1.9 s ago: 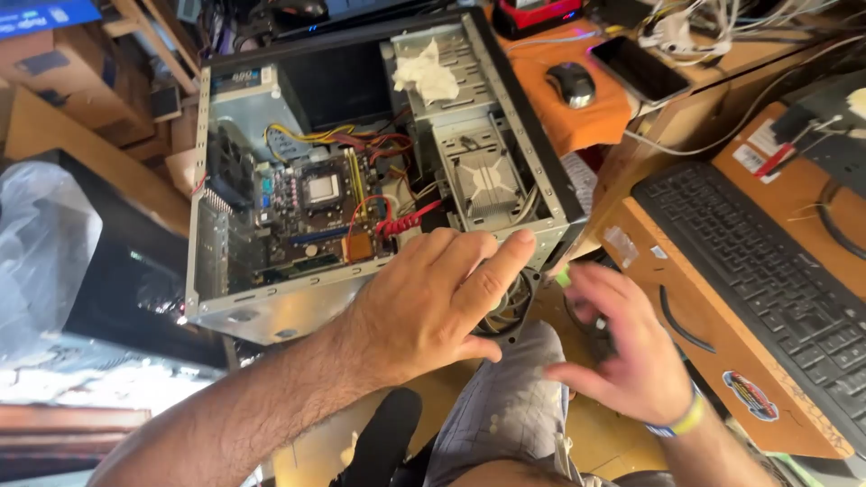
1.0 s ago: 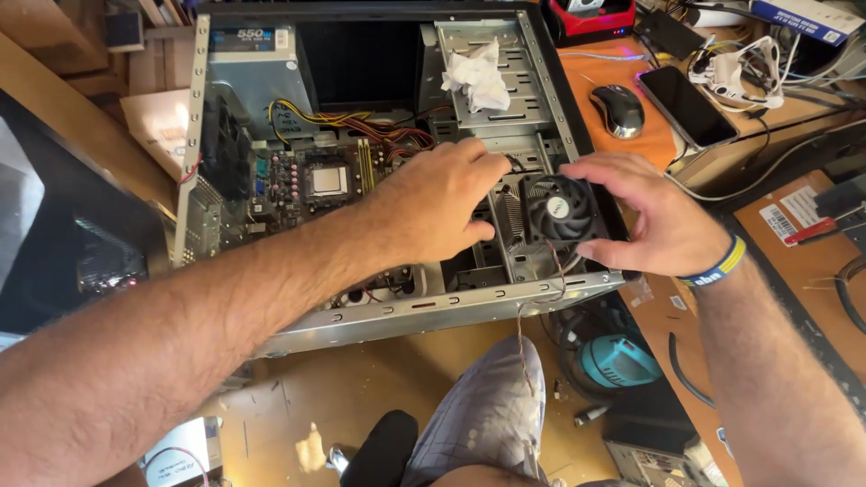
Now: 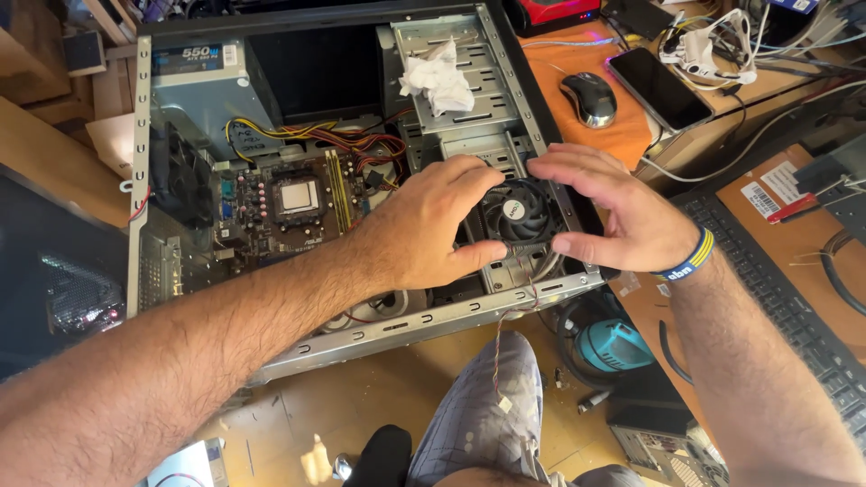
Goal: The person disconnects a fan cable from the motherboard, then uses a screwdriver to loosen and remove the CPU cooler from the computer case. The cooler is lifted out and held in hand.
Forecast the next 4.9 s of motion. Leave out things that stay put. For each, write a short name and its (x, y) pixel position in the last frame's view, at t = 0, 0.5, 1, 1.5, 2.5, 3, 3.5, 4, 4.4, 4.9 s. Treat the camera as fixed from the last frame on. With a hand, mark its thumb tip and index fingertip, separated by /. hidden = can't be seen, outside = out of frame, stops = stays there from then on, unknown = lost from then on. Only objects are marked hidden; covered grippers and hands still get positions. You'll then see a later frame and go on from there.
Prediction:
left hand: (502, 250)/(502, 179) (489, 273)/(497, 171) (490, 260)/(483, 152) (462, 234)/(480, 158) (349, 263)/(364, 212) (313, 283)/(329, 229) (318, 277)/(334, 234) (315, 279)/(326, 242) (326, 274)/(331, 242) (356, 251)/(367, 225)
right hand: (556, 247)/(534, 168) (556, 240)/(535, 170) (550, 238)/(529, 169) (547, 237)/(530, 169) (484, 162)/(479, 155) (484, 169)/(463, 153) (479, 175)/(460, 161) (477, 175)/(468, 166) (478, 176)/(476, 170) (477, 174)/(480, 171)

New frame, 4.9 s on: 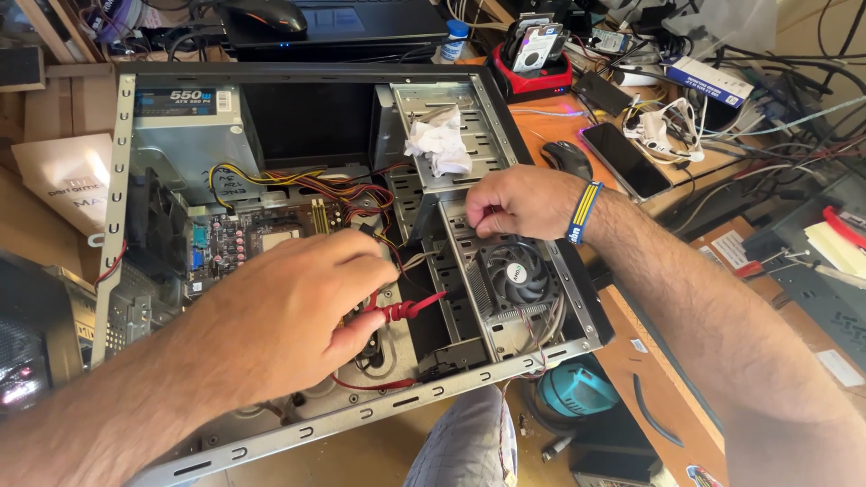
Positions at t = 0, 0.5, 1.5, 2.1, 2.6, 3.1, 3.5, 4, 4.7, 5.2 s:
small dark screw: hidden (487, 236) (483, 250) (505, 215) (555, 259) (564, 286) (559, 295) hidden hidden hidden
left hand: (376, 318)/(387, 290) (473, 256)/(470, 240) (429, 249)/(422, 264) (442, 245)/(444, 259) (525, 254)/(527, 242) (529, 305)/(535, 251) (538, 312)/(536, 245) (534, 310)/(539, 240) (443, 257)/(458, 234) (449, 269)/(469, 261)
right hand: (478, 233)/(481, 230) (494, 229)/(498, 231) (482, 248)/(485, 241) (513, 218)/(501, 208) (559, 257)/(552, 249) (569, 287)/(561, 280) (565, 298)/(563, 287) (580, 306)/(563, 294) (559, 310)/(532, 247) (526, 327)/(504, 247)

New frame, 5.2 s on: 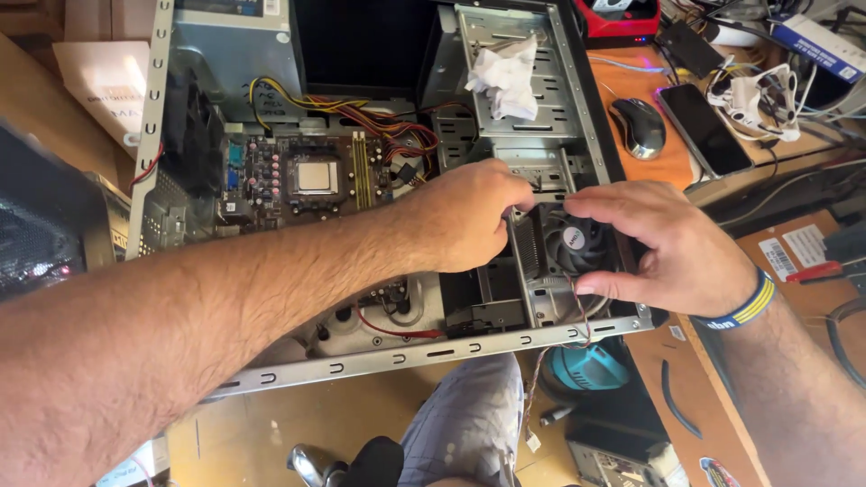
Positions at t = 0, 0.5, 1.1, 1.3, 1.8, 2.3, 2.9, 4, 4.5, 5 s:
small dark screw: hidden hidden hidden hidden hidden hidden hidden (564, 259) (561, 269) (578, 248)
left hand: (503, 225)/(526, 219) (450, 179)/(474, 190) (415, 146)/(414, 150) (427, 151)/(428, 157) (527, 173)/(516, 180) (533, 184)/(524, 184) (537, 186)/(528, 189) (534, 164)/(521, 174) (547, 203)/(539, 202) (546, 216)/(538, 215)
right hand: (582, 298)/(571, 209) (598, 193)/(582, 171) (541, 181)/(528, 173) (542, 183)/(530, 177) (540, 188)/(538, 183) (543, 189)/(547, 184) (574, 172)/(571, 158) (577, 258)/(568, 251) (575, 272)/(565, 268) (592, 258)/(579, 238)

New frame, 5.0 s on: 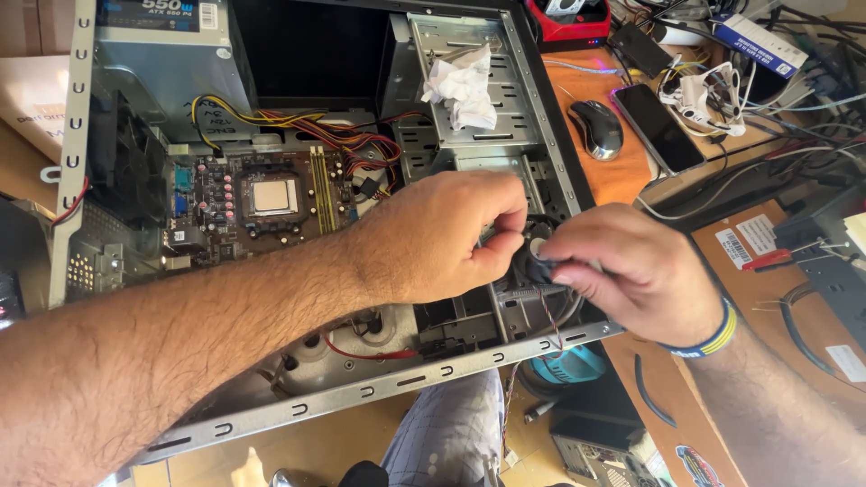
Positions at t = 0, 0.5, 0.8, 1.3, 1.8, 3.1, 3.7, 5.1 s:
black CPU cooler fan with cable: (537, 250) (537, 250) (536, 249) (531, 250) (529, 249) (517, 247) (513, 245) (520, 245)
small dark screw: (544, 265) (592, 229) (577, 211) (574, 210) (567, 218) hidden hidden hidden
left hand: (510, 235)/(501, 235) (583, 228)/(574, 227) (545, 274)/(554, 226) (538, 278)/(545, 228) (544, 280)/(541, 229) (548, 285)/(545, 214) (547, 280)/(529, 210) (553, 284)/(536, 214)
right hand: (559, 275)/(545, 255) (602, 232)/(605, 224) (581, 213)/(584, 207) (581, 210)/(582, 207) (589, 220)/(573, 210) (554, 221)/(558, 213) (546, 217)/(547, 211) (589, 225)/(568, 221)

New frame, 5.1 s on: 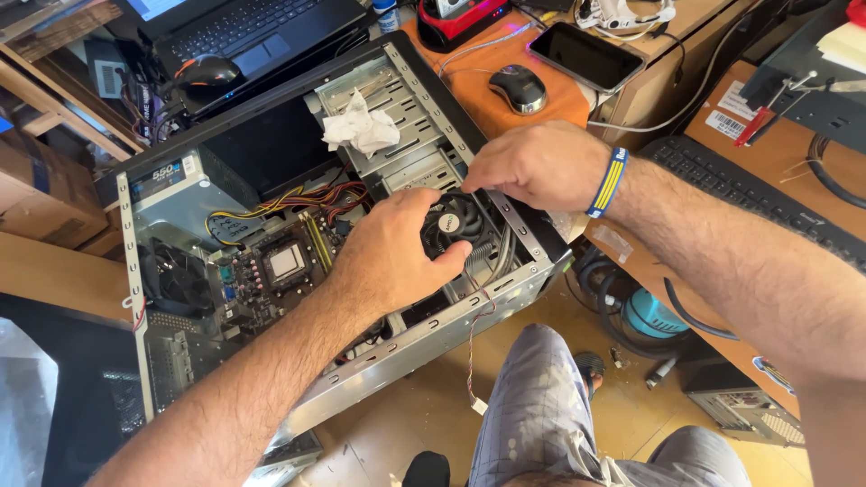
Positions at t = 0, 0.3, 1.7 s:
right hand: (479, 185)/(461, 190) (494, 145)/(470, 142) (640, 429)/(559, 397)

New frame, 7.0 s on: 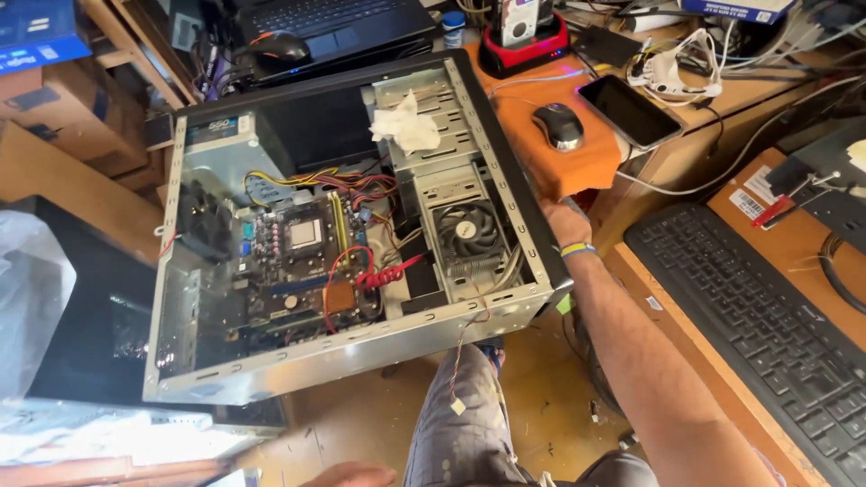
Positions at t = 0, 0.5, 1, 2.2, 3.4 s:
orange-handled screwdriver: hidden (591, 244) (608, 59) (521, 85) (517, 81)
left hand: outside/(393, 472) outside/(349, 457) (419, 231)/(417, 220) (470, 246)/(467, 199) (469, 252)/(469, 200)
right hand: (549, 212)/(547, 216) (579, 284)/(585, 297) (541, 125)/(533, 128) (492, 151)/(487, 142) (476, 155)/(487, 143)

